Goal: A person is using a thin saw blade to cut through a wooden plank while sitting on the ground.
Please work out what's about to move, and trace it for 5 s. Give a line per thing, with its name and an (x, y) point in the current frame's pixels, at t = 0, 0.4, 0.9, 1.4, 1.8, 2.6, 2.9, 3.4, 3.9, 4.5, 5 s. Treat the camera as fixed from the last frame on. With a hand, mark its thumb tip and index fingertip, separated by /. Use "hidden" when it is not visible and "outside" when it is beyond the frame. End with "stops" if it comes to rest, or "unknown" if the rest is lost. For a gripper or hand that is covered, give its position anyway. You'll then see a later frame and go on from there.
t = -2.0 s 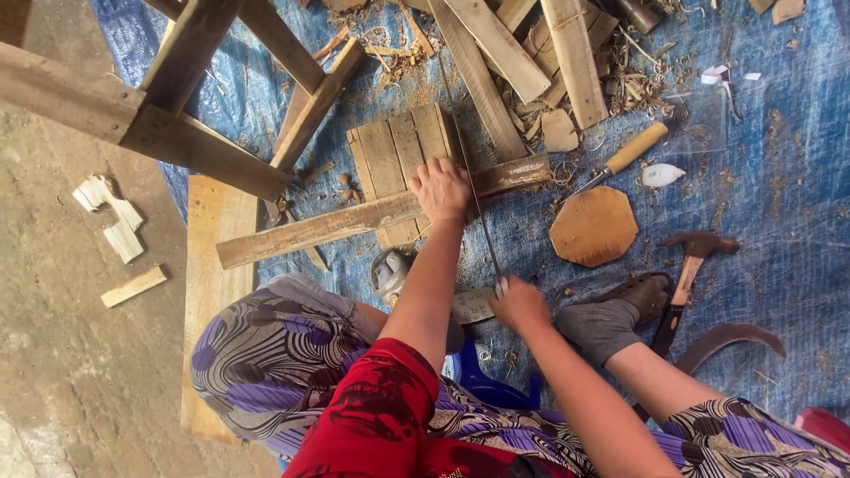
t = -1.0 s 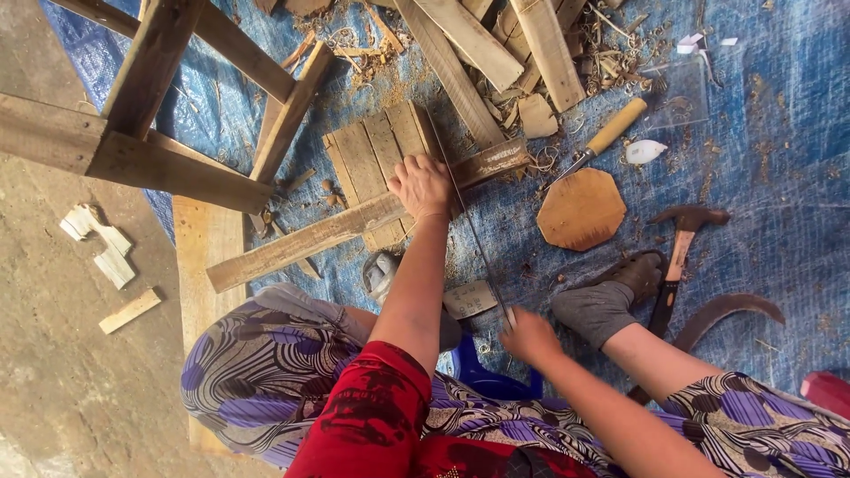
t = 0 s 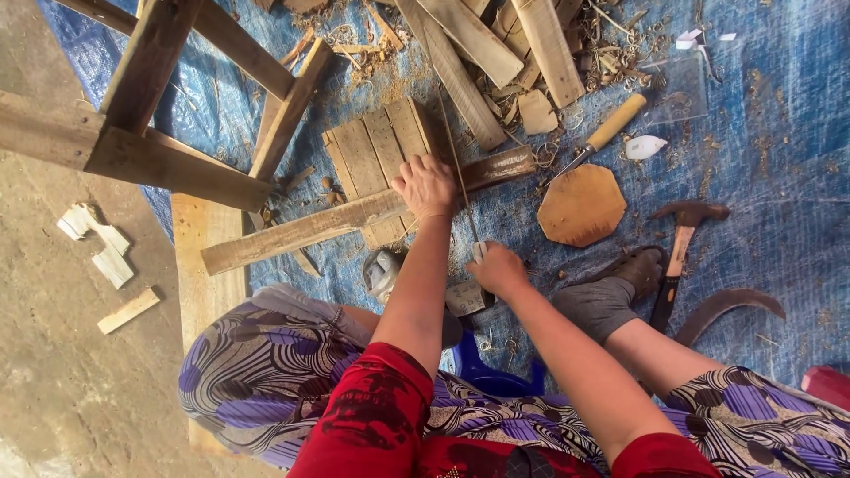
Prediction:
thin hand saw with black handle: (458, 170) (488, 262) (457, 178) (465, 200) (496, 258) (487, 250) (463, 199) (470, 198) (469, 198) (476, 207) (486, 205)
long narrow weathered wooden plank: (372, 210) (373, 209) (376, 214) (375, 212) (376, 213) (373, 213) (373, 217) (378, 213) (378, 215) (383, 218) (391, 223)
left hand: (443, 163)/(433, 168) (444, 162)/(434, 167) (442, 162)/(432, 167) (439, 159)/(431, 166) (440, 159)/(432, 165) (439, 159)/(430, 165) (438, 166)/(426, 172) (309, 223)/(285, 247) (315, 225)/(286, 253) (363, 227)/(354, 212) (380, 231)/(377, 214)
right hand: (468, 265)/(481, 256) (508, 363)/(519, 342) (481, 270)/(495, 256) (492, 294)/(506, 280) (529, 356)/(536, 328) (521, 350)/(532, 321) (479, 294)/(493, 270) (486, 291)/(496, 278) (487, 289)/(496, 276) (498, 292)/(506, 281) (503, 291)/(515, 278)

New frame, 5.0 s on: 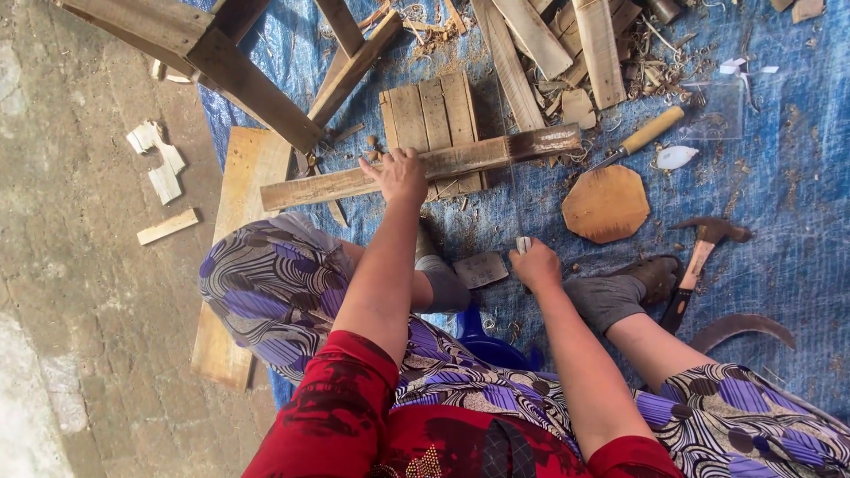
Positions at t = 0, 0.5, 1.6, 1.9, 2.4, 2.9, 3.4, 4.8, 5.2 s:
thin hand saw with black handle: (513, 170) (508, 170) (517, 233) (508, 178) (523, 234) (505, 121) (511, 143) (517, 210) (511, 172)
left hand: (409, 171)/(409, 157) (475, 153)/(479, 126) (475, 147)/(477, 141) (474, 146)/(477, 139) (474, 146)/(475, 139) (474, 150)/(475, 139) (479, 154)/(481, 142) (482, 161)/(478, 141) (477, 149)/(479, 139)
right hand: (513, 253)/(526, 247) (501, 253)/(517, 247) (524, 326)/(534, 312) (514, 267)/(525, 261) (531, 324)/(541, 313) (500, 216)/(510, 226) (512, 234)/(523, 231) (529, 301)/(540, 285) (514, 265)/(524, 256)

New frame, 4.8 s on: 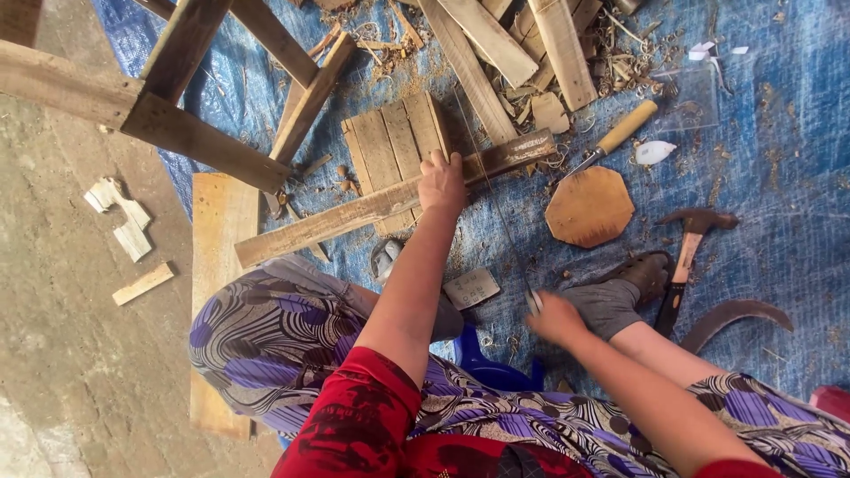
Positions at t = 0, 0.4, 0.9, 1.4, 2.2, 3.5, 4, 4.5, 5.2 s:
thin hand saw with black handle: (503, 224) (490, 190) (486, 184) (518, 263) (513, 253) (508, 239) (485, 172) (489, 182) (508, 225)
left hand: (459, 183)/(451, 164) (452, 172)/(452, 162) (450, 176)/(450, 161) (450, 173)/(450, 156) (448, 169)/(449, 158) stops
right hand: (529, 318)/(538, 298) (508, 286)/(517, 273) (511, 276)/(520, 264) (541, 359)/(547, 340) (537, 352)/(541, 328) (527, 337)/(538, 304) (501, 268)/(512, 243) (508, 277)/(517, 253) (532, 319)/(539, 290)

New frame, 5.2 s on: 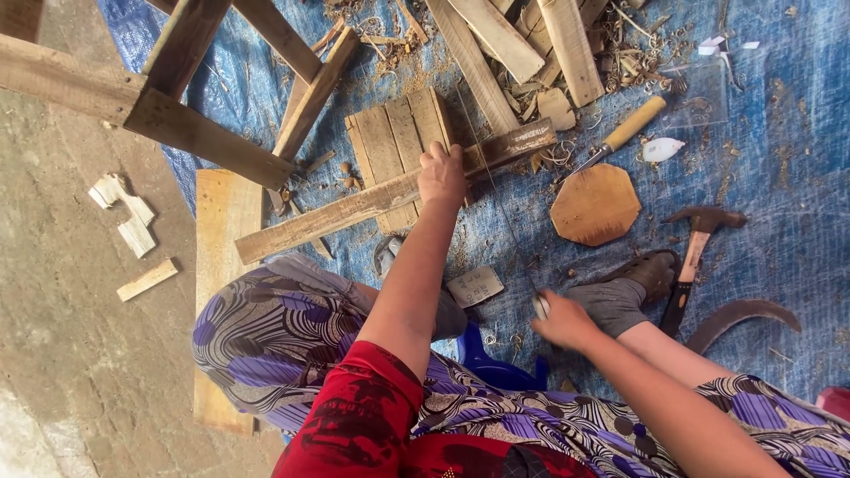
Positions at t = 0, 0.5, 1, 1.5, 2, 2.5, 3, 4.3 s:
thin hand saw with black handle: (510, 228) (500, 212) (478, 174) (515, 252) (485, 179) (502, 198) (521, 246) (479, 148)
long narrow weathered wooden plank: (397, 191) (397, 197) (388, 206) (390, 201) (390, 202) (400, 196) (397, 194) (402, 199)
left hand: (453, 168)/(451, 160) (454, 173)/(453, 163) (448, 181)/(447, 164) (447, 179)/(452, 159) (452, 175)/(452, 166) (456, 173)/(458, 164) (456, 169)/(456, 163) (466, 188)/(453, 165)
right hand: (534, 325)/(541, 294) (516, 305)/(527, 282) (507, 258)/(511, 239) (547, 344)/(549, 313) (507, 267)/(516, 249) (519, 292)/(528, 265) (539, 353)/(551, 313) (485, 242)/(504, 224)

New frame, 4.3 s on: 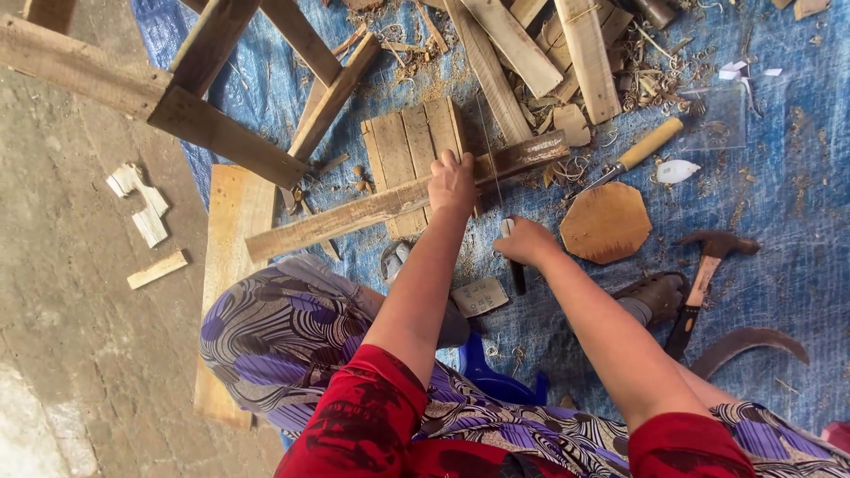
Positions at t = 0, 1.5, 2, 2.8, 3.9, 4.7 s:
thin hand saw with black handle: (490, 151) (536, 181) (519, 200) (527, 252) (534, 231) (522, 239)
left hand: (474, 190)/(463, 167) (482, 177)/(476, 170) (479, 179)/(475, 168) (479, 192)/(472, 171) (481, 180)/(479, 178) (480, 179)/(477, 176)
right hand: (489, 245)/(509, 229) (525, 285)/(533, 265) (527, 307)/(541, 290) (542, 351)/(556, 319) (534, 328)/(548, 310) (528, 330)/(541, 312)

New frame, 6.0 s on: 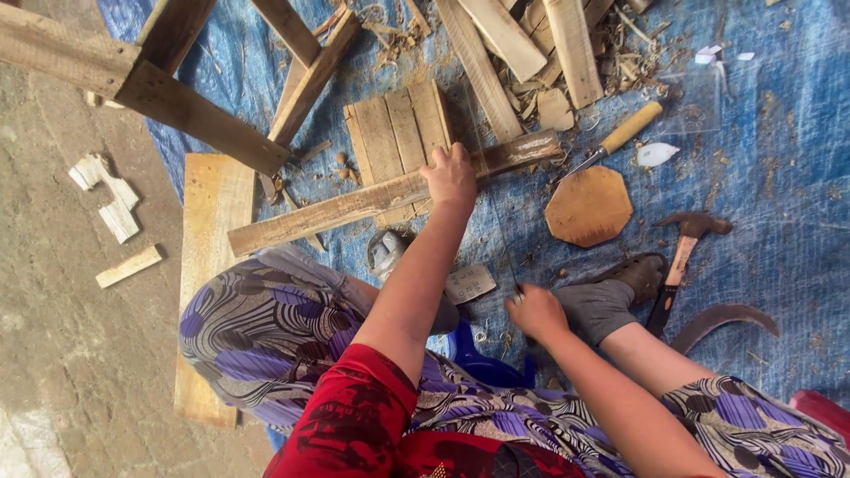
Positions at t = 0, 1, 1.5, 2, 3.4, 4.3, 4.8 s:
thin hand saw with black handle: (499, 219) (475, 154) (499, 220) (505, 236) (500, 215) (513, 216) (529, 219)
long narrow weathered wooden plank: (397, 193) (393, 193) (394, 191) (393, 194) (384, 176) (397, 175) (408, 170)
left hand: (459, 166)/(458, 161) (453, 165)/(451, 161) (456, 167)/(454, 160) (455, 169)/(452, 159) (450, 130)/(441, 118) (439, 119)/(418, 111) (324, 166)/(322, 182)
right hand: (507, 303)/(520, 293) (491, 242)/(498, 234) (516, 313)/(525, 301) (524, 334)/(532, 319) (507, 320)/(513, 302) (530, 315)/(540, 302) (544, 317)/(550, 309)

